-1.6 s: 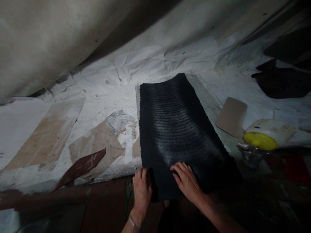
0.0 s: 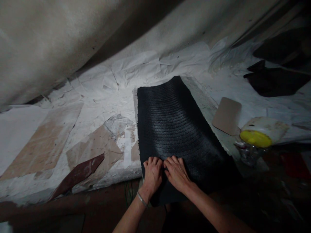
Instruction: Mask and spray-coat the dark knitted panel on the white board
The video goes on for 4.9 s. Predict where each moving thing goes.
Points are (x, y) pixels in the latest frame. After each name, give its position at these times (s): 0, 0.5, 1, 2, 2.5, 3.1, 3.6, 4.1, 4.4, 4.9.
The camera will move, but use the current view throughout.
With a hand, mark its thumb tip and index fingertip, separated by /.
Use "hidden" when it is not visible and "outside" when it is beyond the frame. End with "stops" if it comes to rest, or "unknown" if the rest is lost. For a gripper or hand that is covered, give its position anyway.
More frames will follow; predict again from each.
left hand: (159, 170)/(163, 168) (156, 172)/(162, 165) (154, 173)/(163, 166) (148, 190)/(143, 184) (150, 194)/(145, 193) (154, 200)/(147, 194) (155, 203)/(147, 197) (157, 193)/(155, 190) (151, 188)/(150, 186) (146, 189)/(143, 182)
right hand: (167, 171)/(165, 169) (168, 169)/(164, 165) (173, 165)/(170, 161) (182, 193)/(174, 189) (181, 202)/(169, 193) (180, 207)/(166, 196) (180, 209)/(167, 197) (181, 189)/(176, 180) (179, 182)/(175, 176) (178, 182)/(176, 177)

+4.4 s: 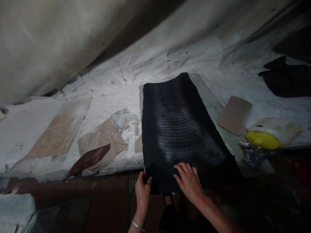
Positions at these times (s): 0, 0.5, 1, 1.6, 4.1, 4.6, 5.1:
dark knitted panel: (180, 132) (180, 131) (179, 130) (179, 131) (189, 137) stops
left hand: (151, 177)/(150, 175) (146, 177)/(144, 171) (156, 182)/(157, 172) (154, 182)/(158, 174) unknown
right hand: (178, 175)/(174, 168) (177, 174)/(175, 169) (176, 173)/(174, 172) (179, 166)/(173, 162) (288, 167)/(269, 150) (292, 172)/(285, 153) (283, 174)/(271, 157)

